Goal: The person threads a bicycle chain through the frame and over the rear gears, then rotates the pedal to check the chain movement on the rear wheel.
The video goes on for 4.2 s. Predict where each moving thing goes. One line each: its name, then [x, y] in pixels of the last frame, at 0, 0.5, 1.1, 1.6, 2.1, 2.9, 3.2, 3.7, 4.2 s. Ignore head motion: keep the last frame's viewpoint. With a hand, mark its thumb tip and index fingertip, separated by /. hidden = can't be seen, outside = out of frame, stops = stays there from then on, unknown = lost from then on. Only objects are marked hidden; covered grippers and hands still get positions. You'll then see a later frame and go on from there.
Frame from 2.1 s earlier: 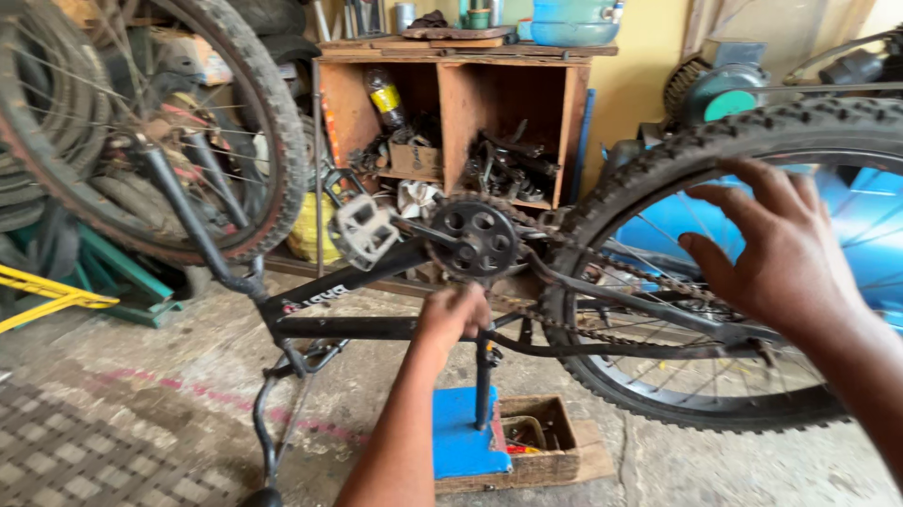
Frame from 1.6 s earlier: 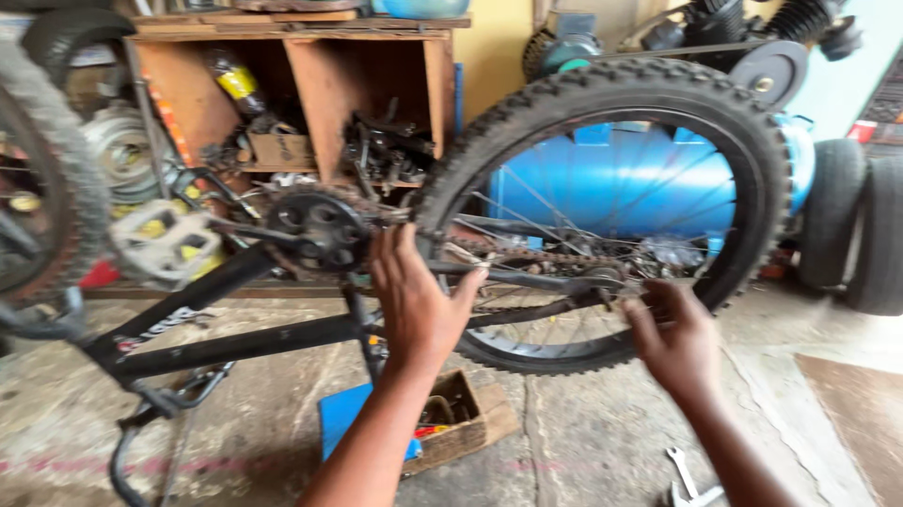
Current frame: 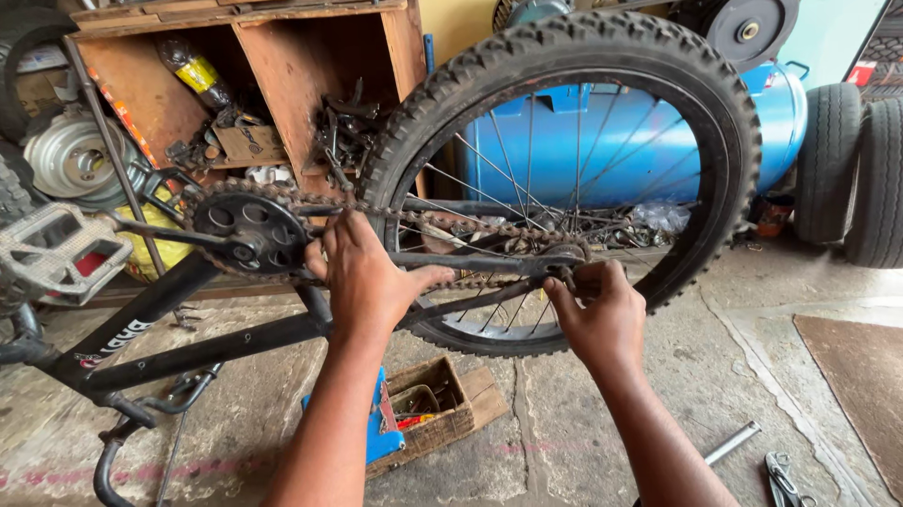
bicycle wheel with knobby tire and sprocket: [560, 204] [569, 203] [567, 207] [563, 208] [563, 208] [566, 209] [565, 208] [561, 205] [579, 200]
left hand: [450, 276]/[351, 210] [440, 273]/[367, 218] [430, 277]/[380, 236] [429, 279]/[364, 221] [426, 278]/[362, 221] [428, 278]/[364, 221] [424, 278]/[367, 225] [426, 276]/[368, 220] [432, 273]/[379, 232]
right hand: [551, 283]/[582, 280] [561, 282]/[588, 279] [545, 294]/[572, 304] [545, 295]/[573, 303] [535, 304]/[569, 308] [568, 277]/[583, 291] [565, 272]/[575, 295] [589, 266]/[592, 283] [645, 235]/[639, 226]

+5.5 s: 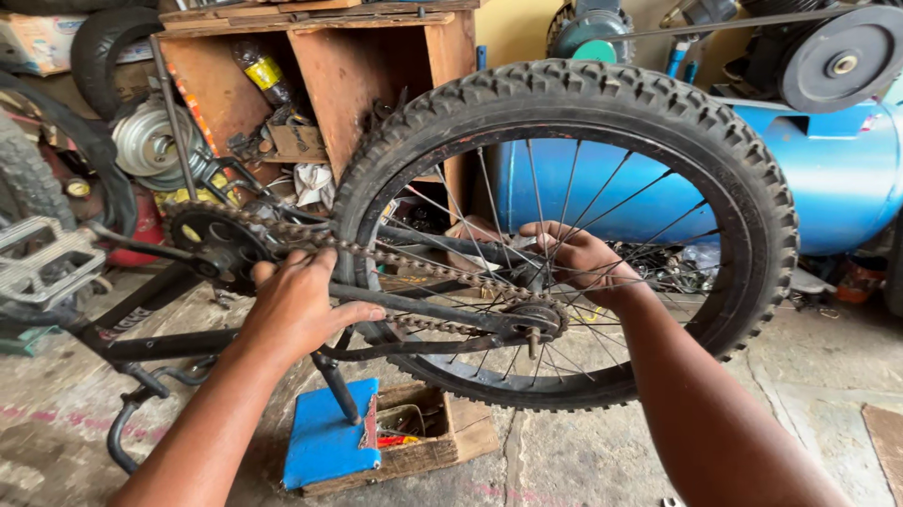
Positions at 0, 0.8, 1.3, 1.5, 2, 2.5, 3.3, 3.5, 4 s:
right hand: [538, 236]/[525, 239] [530, 243]/[525, 234] [532, 243]/[528, 237] [526, 241]/[523, 244] [526, 243]/[517, 244] [521, 241]/[511, 250] [525, 242]/[512, 247] [530, 238]/[521, 245] [586, 296]/[588, 287]

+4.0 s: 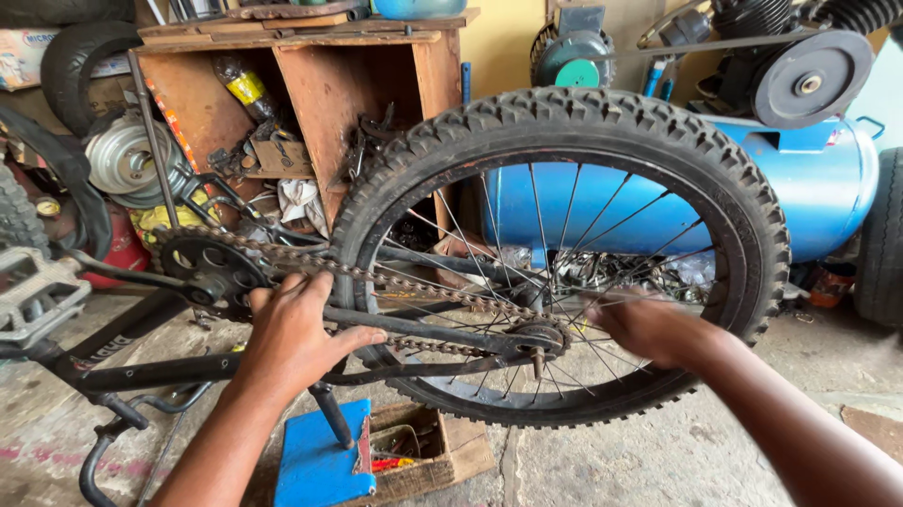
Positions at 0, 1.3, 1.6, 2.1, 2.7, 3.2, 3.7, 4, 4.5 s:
bicycle wheel with knobby tire and sprocket: [555, 270] [559, 274] [550, 264] [531, 272] [535, 272] stops
left hand: [379, 342]/[332, 285] [386, 343]/[334, 289] [387, 341]/[329, 292] [387, 344]/[322, 285] [383, 346]/[323, 296] [385, 347]/[320, 289] [381, 345]/[312, 282] [379, 345]/[316, 290] [381, 348]/[311, 284]
right hand: [588, 316]/[588, 306] [807, 199]/[809, 188] [673, 278]/[664, 258] [604, 332]/[602, 305] [537, 245]/[527, 239] [519, 260]/[504, 271] stops

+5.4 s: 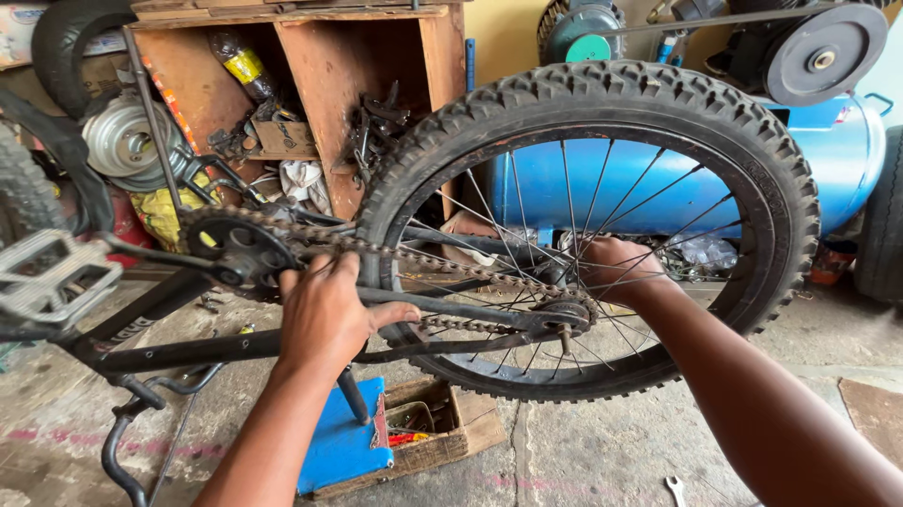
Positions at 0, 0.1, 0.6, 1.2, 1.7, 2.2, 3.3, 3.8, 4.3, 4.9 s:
silver bicycle pedal: [54, 277] [54, 277] [54, 277] [81, 285] [104, 268] [80, 261] [86, 264] [78, 250] [307, 364] [233, 357]
rusty bicycle chain: [423, 292] [423, 292] [423, 292] [423, 292] [423, 292] [423, 292] [423, 292] [423, 292] [405, 288] [399, 279]
bicycle wheel with knobby tire and sprocket: [584, 246] [587, 252] [560, 272] [569, 279] [577, 274] [583, 258] [573, 256] [572, 258] [579, 266] [573, 257]
left hand: [422, 321]/[353, 271] [421, 322]/[355, 272] [410, 321]/[328, 246] [106, 311]/[46, 265] [106, 287]/[67, 277] [88, 282]/[45, 262] [89, 292]/[44, 274] [82, 277]/[43, 265] [323, 378]/[292, 375] [239, 373]/[213, 373]
right hand: [583, 264]/[578, 253] [612, 281]/[605, 278] [636, 203]/[663, 112] [553, 149]/[556, 57] [574, 147]/[585, 60] [595, 141]/[613, 54] [708, 177]/[756, 117] [720, 209]/[808, 147] [709, 205]/[794, 113] [731, 203]/[795, 124]

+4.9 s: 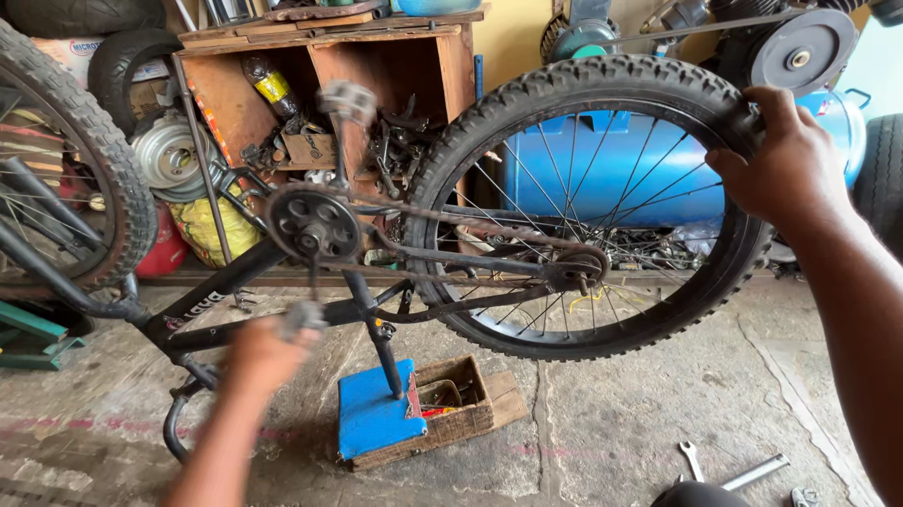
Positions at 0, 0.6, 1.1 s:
silver bicycle pedal: [299, 323] [195, 265] [290, 299]
left hand: [313, 327]/[290, 329] [213, 257]/[185, 259] [321, 294]/[286, 267]
right hand: [712, 161]/[757, 95] [705, 160]/[753, 87] [638, 218]/[660, 201]

